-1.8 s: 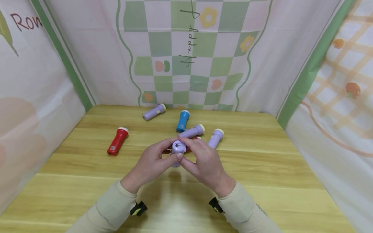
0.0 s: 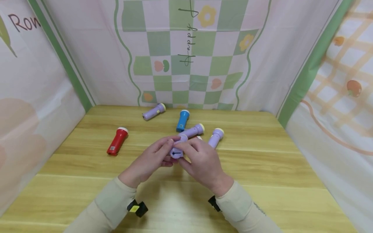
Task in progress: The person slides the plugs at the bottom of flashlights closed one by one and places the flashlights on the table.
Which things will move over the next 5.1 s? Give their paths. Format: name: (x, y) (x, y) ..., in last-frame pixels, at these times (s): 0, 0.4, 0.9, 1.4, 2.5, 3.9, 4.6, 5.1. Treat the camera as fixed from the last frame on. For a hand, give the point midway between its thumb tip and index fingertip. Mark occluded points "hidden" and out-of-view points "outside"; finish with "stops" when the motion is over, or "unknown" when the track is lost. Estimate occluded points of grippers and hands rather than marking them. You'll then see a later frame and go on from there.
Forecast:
purple flashlight with yellow rim: (179, 147) (177, 146) (169, 142) (160, 142) (138, 145) (132, 145) (129, 144) (129, 144)
left hand: (185, 140) (183, 140) (178, 140) (172, 143) (150, 149) (143, 152) (138, 150) (138, 151)
right hand: (184, 151) (184, 151) (185, 150) (194, 145) (199, 145) stops

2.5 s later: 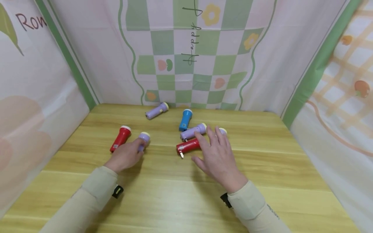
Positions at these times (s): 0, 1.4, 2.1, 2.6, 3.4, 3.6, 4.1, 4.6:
purple flashlight with yellow rim: (140, 144) (135, 143) (132, 142) (131, 142) (131, 142) (132, 142) (132, 141) hidden
left hand: (153, 148) (145, 151) (141, 149) (141, 150) (142, 150) (143, 149) (151, 141) (157, 129)

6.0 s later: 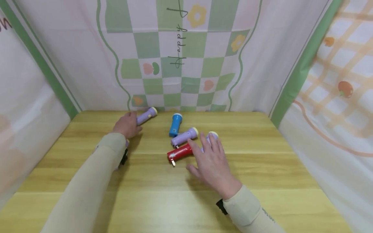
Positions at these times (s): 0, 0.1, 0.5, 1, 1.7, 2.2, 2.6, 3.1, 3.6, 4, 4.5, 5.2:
purple flashlight with yellow rim: (146, 116) (146, 116) (146, 116) (146, 117) (147, 117) (148, 119) (148, 121) (147, 124) (150, 129) (152, 132) (155, 134) (159, 138)
left hand: (146, 121) (146, 121) (147, 121) (151, 123) (157, 129) (158, 130) (158, 129) (156, 121) (158, 123) (160, 124) (162, 127) (167, 129)

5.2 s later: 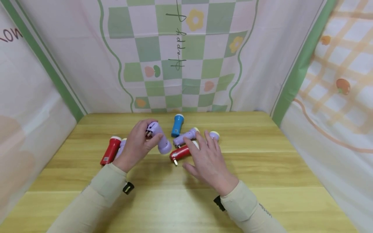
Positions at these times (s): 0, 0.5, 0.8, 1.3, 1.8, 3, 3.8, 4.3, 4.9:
purple flashlight with yellow rim: (160, 137) (159, 141) (158, 145) (156, 148) (157, 149) (170, 153) (170, 151) (170, 152) (172, 154)
left hand: (168, 129) (169, 133) (171, 136) (173, 141) (172, 140) (185, 143) (184, 144) (184, 144) (187, 149)

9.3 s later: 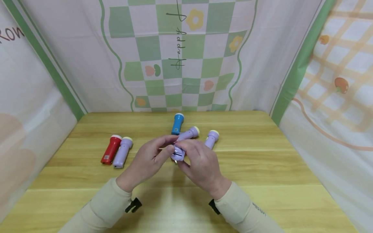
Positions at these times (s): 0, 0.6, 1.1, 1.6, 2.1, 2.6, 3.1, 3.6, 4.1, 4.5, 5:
purple flashlight with yellow rim: (178, 152) (176, 153) (174, 151) (165, 147) (156, 148) (148, 152) (144, 154) (143, 155) (140, 154) (136, 153) (133, 153)
left hand: (185, 142) (185, 143) (184, 141) (177, 142) (169, 144) (161, 149) (158, 152) (156, 155) (151, 160) (145, 161) (144, 161)

